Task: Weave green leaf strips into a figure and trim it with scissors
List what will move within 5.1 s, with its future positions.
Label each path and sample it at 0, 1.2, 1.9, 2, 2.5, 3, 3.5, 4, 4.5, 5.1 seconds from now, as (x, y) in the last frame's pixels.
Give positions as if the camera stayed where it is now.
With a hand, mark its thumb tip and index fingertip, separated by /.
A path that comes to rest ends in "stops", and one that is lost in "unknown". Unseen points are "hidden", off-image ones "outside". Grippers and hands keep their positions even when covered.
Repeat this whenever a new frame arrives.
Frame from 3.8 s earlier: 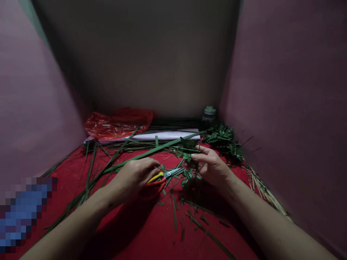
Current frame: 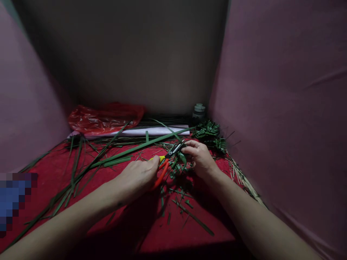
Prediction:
red and yellow handled scissors: (165, 159) (150, 149) (149, 153) (148, 151) (123, 136) (155, 159) stops
woven green leaf figure: (180, 155) (173, 151) (168, 158) (171, 154) (187, 147) (187, 148) stops
left hand: (153, 172)/(156, 168) (158, 164)/(156, 166) (154, 167)/(152, 169) (152, 159)/(150, 161) (126, 147)/(127, 144) (146, 167)/(145, 169) (151, 167)/(146, 168) (144, 169)/(144, 168) stops
right hand: (183, 150)/(182, 147) (181, 153)/(180, 143) (169, 166)/(169, 153) (172, 160)/(173, 150) (186, 143)/(190, 142) (184, 145)/(186, 145) (182, 148)/(184, 149) stops

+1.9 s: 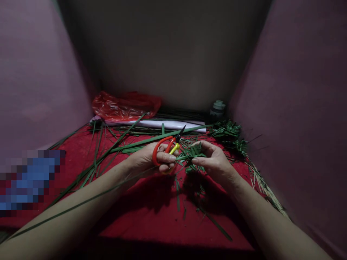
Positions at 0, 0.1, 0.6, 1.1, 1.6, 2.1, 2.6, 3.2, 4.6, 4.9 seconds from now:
red and yellow handled scissors: (172, 144) (171, 143) (148, 124) (173, 152) (173, 154) (173, 154) (173, 154) (173, 154) (177, 155) (177, 155)
woven green leaf figure: (192, 152) (194, 149) (210, 144) (209, 145) stops
left hand: (177, 159)/(174, 161) (175, 151)/(171, 153) (150, 136)/(149, 133) (164, 158)/(162, 160) (169, 159)/(163, 159) (162, 160)/(161, 159) (161, 159)/(162, 161) (161, 159)/(161, 161) (164, 161)/(163, 163) (163, 162)/(163, 166)
right hand: (192, 161)/(191, 147) (195, 155)/(195, 145) (209, 139)/(212, 139) (207, 142)/(208, 142) (204, 145)/(205, 145) stops

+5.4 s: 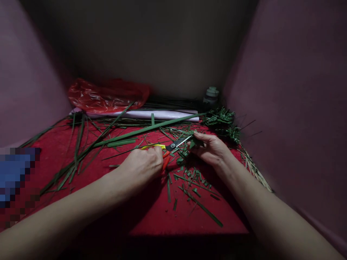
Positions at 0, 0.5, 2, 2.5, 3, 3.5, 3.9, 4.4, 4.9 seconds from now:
red and yellow handled scissors: (168, 149) (168, 149) (164, 147) (164, 148) (165, 149) (162, 134) (139, 134) (118, 116) (145, 126)
woven green leaf figure: (194, 142) (194, 140) (196, 132) (194, 134) (194, 133) (200, 128) (178, 145) (164, 149) (185, 140)
left hand: (151, 158)/(154, 161) (158, 163)/(156, 161) (149, 156)/(150, 157) (147, 157)/(149, 159) (149, 160)/(153, 160) (162, 150)/(159, 147) (155, 132)/(155, 134) (141, 123)/(141, 121) (152, 141)/(150, 137)
right hand: (194, 134)/(195, 133) (195, 134)/(196, 133) (193, 133)/(194, 129) (192, 135)/(193, 133) (193, 134)/(193, 132) (197, 130)/(203, 127) (176, 153)/(173, 145) (172, 156)/(170, 138) (185, 140)/(190, 134)

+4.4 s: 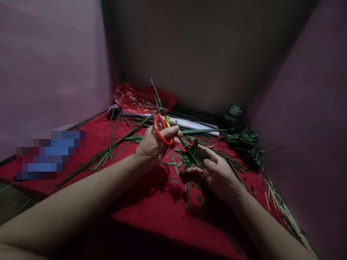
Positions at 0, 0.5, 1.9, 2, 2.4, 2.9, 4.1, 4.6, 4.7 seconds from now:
red and yellow handled scissors: (162, 118) (177, 130) (181, 148) (181, 148) stops
woven green leaf figure: (192, 155) (210, 150) (214, 151) (214, 151) (212, 152) stops
left hand: (179, 128)/(178, 125) (180, 145)/(178, 140) (178, 156)/(170, 157) (178, 155)/(170, 156) (172, 157)/(168, 155) (172, 156)/(169, 155) (174, 160)/(167, 161) (172, 158)/(167, 161) (171, 155)/(168, 158)
right hand: (200, 162)/(197, 145) (211, 150)/(216, 146) (216, 151)/(218, 152) (216, 151)/(216, 152) (215, 152)/(215, 152) (213, 151)/(220, 149) (212, 153)/(217, 153) stops

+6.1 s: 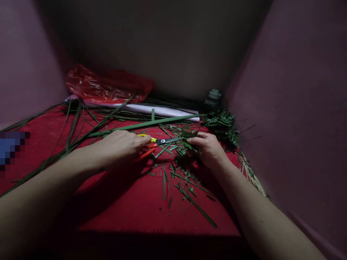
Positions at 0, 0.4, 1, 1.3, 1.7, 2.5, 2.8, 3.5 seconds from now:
woven green leaf figure: (188, 139) (195, 133) (193, 131) stops
right hand: (188, 140)/(195, 141) (195, 133)/(202, 130) (194, 135)/(198, 127) (193, 135)/(196, 125) (191, 136)/(196, 126) stops

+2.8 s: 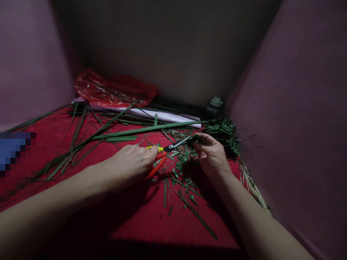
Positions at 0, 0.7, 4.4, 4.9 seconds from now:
red and yellow handled scissors: (165, 150) (165, 150) hidden (155, 147)
woven green leaf figure: (195, 141) (194, 141) (202, 144) (195, 138)

